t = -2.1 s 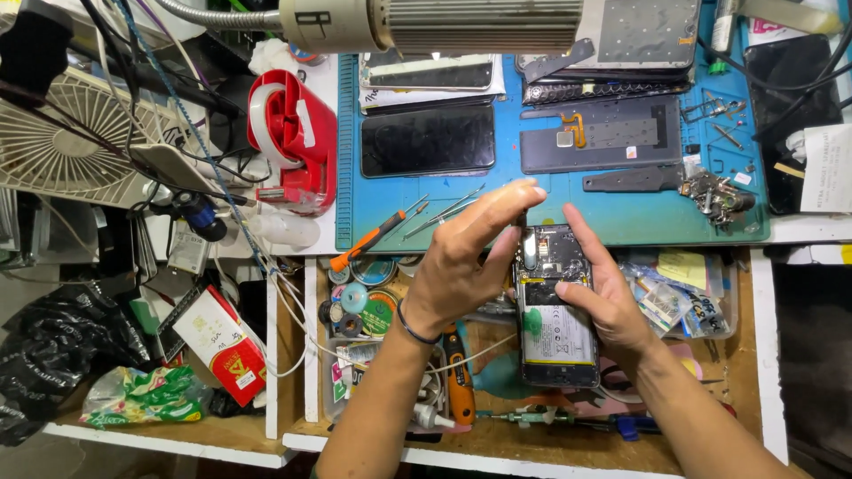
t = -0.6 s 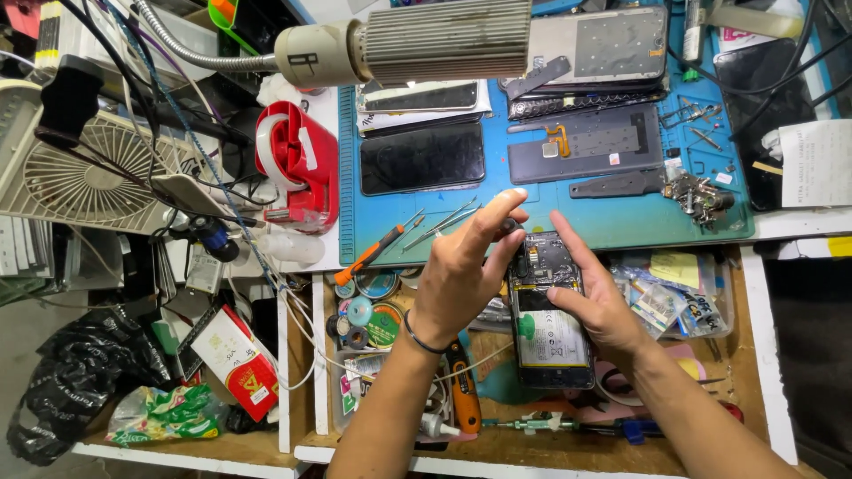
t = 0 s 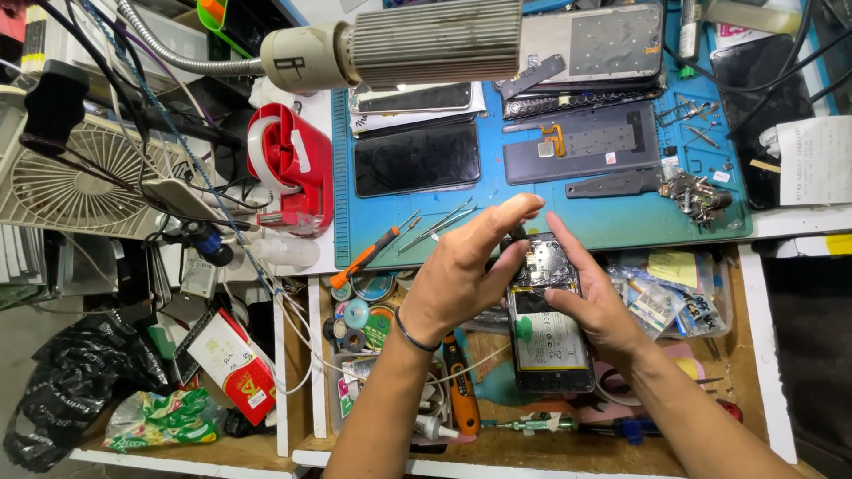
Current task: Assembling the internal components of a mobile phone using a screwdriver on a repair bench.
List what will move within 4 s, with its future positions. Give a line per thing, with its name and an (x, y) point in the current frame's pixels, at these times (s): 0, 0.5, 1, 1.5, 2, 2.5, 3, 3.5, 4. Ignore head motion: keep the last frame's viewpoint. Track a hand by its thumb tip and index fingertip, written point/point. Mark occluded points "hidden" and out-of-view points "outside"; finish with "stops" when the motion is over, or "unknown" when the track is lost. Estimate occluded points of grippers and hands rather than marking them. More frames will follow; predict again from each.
left hand: (530, 242)/(548, 191) (536, 243)/(567, 208) (530, 229)/(546, 192) (529, 222)/(535, 188) (534, 224)/(523, 184) (554, 236)/(533, 187) (549, 259)/(560, 216) (528, 245)/(559, 218) (538, 248)/(572, 228)

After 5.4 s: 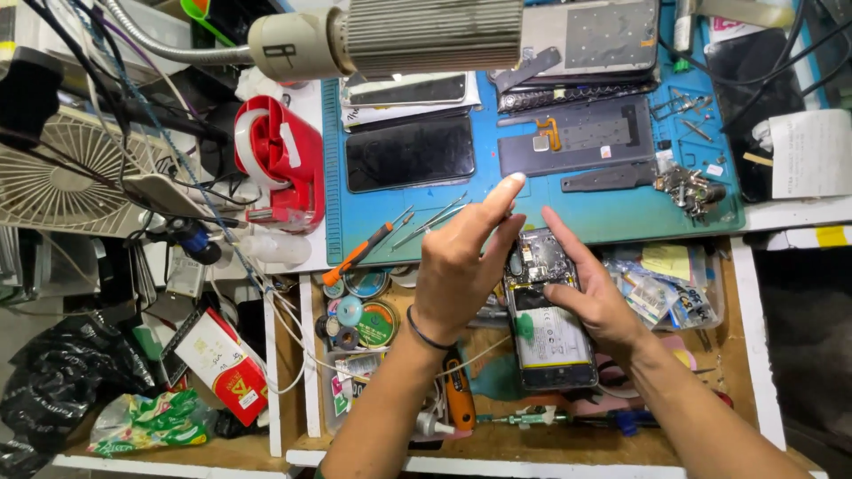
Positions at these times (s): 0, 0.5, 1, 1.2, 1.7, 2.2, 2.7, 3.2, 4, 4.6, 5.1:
slim dark precision screwdriver: hidden hidden (478, 236) (482, 235) (487, 236) (485, 237) (486, 236) (485, 237) (483, 226) (500, 247) (499, 249)
left hand: (517, 221)/(521, 181) (516, 240)/(528, 201) (484, 244)/(477, 208) (486, 243)/(482, 209) (496, 245)/(496, 213) (497, 244)/(495, 213) (498, 241)/(499, 214) (498, 242)/(499, 215) (504, 230)/(491, 191) (529, 253)/(530, 204) (519, 259)/(520, 217)

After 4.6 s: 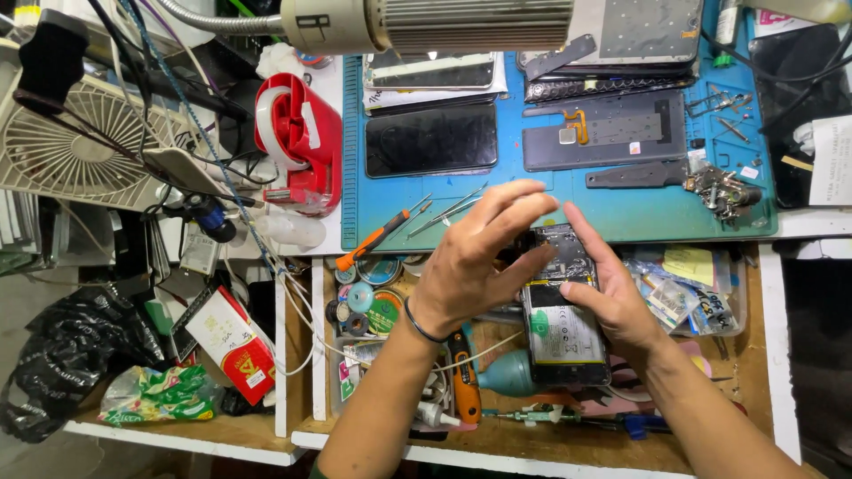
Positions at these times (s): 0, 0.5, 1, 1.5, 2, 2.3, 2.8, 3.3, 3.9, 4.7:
opened phone with exposed battery: (563, 306) (564, 305) (565, 305) (591, 334) (590, 349) (588, 344) (578, 328) (582, 326) (574, 328) (572, 319)
left hand: (553, 247)/(559, 196) (543, 253)/(548, 209) (542, 218)/(542, 177) (538, 270)/(612, 211) (554, 303)/(647, 241) (563, 278)/(631, 241) (528, 257)/(601, 240) (525, 268)/(625, 265) (535, 279)/(629, 262) (532, 261)/(610, 243)
right hand: (564, 287)/(575, 204) (561, 292)/(571, 209) (578, 285)/(584, 203) (584, 298)/(570, 211) (584, 287)/(570, 208) (593, 288)/(577, 208) (576, 274)/(569, 216) (569, 286)/(563, 249) (561, 279)/(558, 250) (556, 277)/(567, 241)

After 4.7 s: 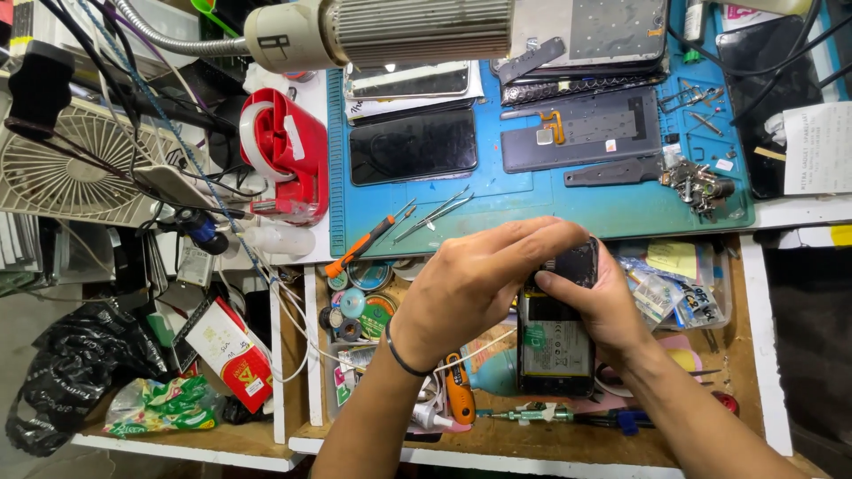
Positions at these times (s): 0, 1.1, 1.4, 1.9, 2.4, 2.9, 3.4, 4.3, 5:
slim dark precision screwdriver: hidden hidden (513, 225) (481, 242) (452, 257) (469, 263) (470, 262) (471, 260) (494, 269)
left hand: (508, 261)/(577, 241) (523, 224)/(510, 231) (529, 231)/(534, 206) (506, 236)/(518, 221) (451, 258)/(430, 256) (471, 265)/(449, 260) (470, 264)/(448, 261) (474, 261)/(452, 260) (503, 273)/(484, 275)
right hand: (540, 276)/(551, 240) (534, 256)/(557, 237) (533, 255)/(557, 237) (532, 253)/(556, 237) (538, 254)/(559, 239) (540, 253)/(559, 239) (542, 254)/(558, 237) (542, 257)/(558, 234) (530, 273)/(546, 237)

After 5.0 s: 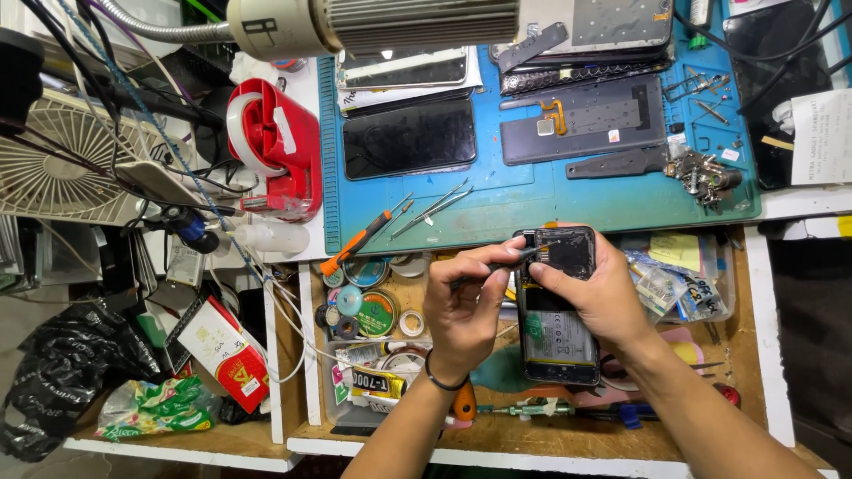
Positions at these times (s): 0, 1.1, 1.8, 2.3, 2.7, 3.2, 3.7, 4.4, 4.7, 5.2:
slim dark precision screwdriver: (495, 266) (494, 269) (508, 313) (492, 277) (479, 253) (483, 259) (519, 269) (524, 270) (520, 271) (492, 273)
left hand: (504, 269)/(485, 272) (516, 266)/(502, 268) (545, 301)/(560, 309) (510, 277)/(507, 284) (472, 267)/(445, 273) (478, 271)/(451, 275) (516, 284)/(498, 289) (522, 288)/(504, 294) (517, 281)/(501, 284) (495, 280)/(472, 276)
right hand: (531, 268)/(546, 231) (527, 279)/(535, 239) (532, 283)/(537, 240) (528, 277)/(543, 223) (545, 272)/(548, 218) (562, 259)/(571, 264) (569, 248)/(559, 244) (574, 243)/(567, 255) (570, 242)/(567, 254) (591, 233)/(553, 240)

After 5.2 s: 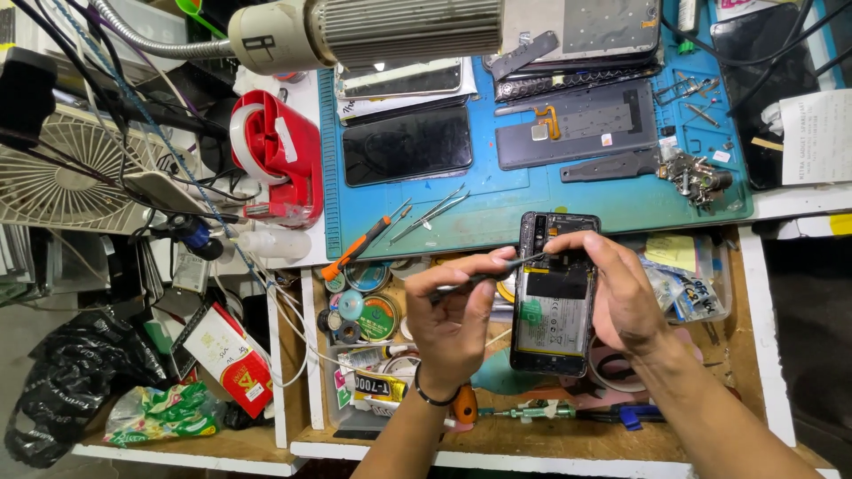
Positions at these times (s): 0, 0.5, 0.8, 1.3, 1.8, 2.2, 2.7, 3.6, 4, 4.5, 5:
opened phone with exposed battery: (554, 295) (542, 305) (543, 306) (541, 311) (551, 312) (550, 310) (545, 302) (551, 296) stops
slim dark precision screwdriver: (487, 275) hidden hidden hidden hidden hidden hidden hidden (553, 178) (568, 96) (540, 104)
left hand: (490, 282)/(467, 278) (552, 272)/(537, 268) (548, 272)/(539, 265) (549, 251)/(562, 230) (588, 211)/(596, 182) (580, 206)/(617, 180) (587, 224)/(584, 172) (573, 193)/(582, 170) (562, 188)/(587, 148) (572, 105)/(591, 67) (541, 108)/(540, 74)
right hand: (587, 235)/(549, 243) (544, 277)/(532, 277) (540, 277)/(526, 281) (535, 278)/(525, 276) (538, 269)/(535, 273) (539, 260)/(531, 262) (537, 258)/(519, 256) (539, 255)/(527, 253) (540, 254)/(528, 244) (548, 259)/(524, 254) (550, 255)/(525, 250)

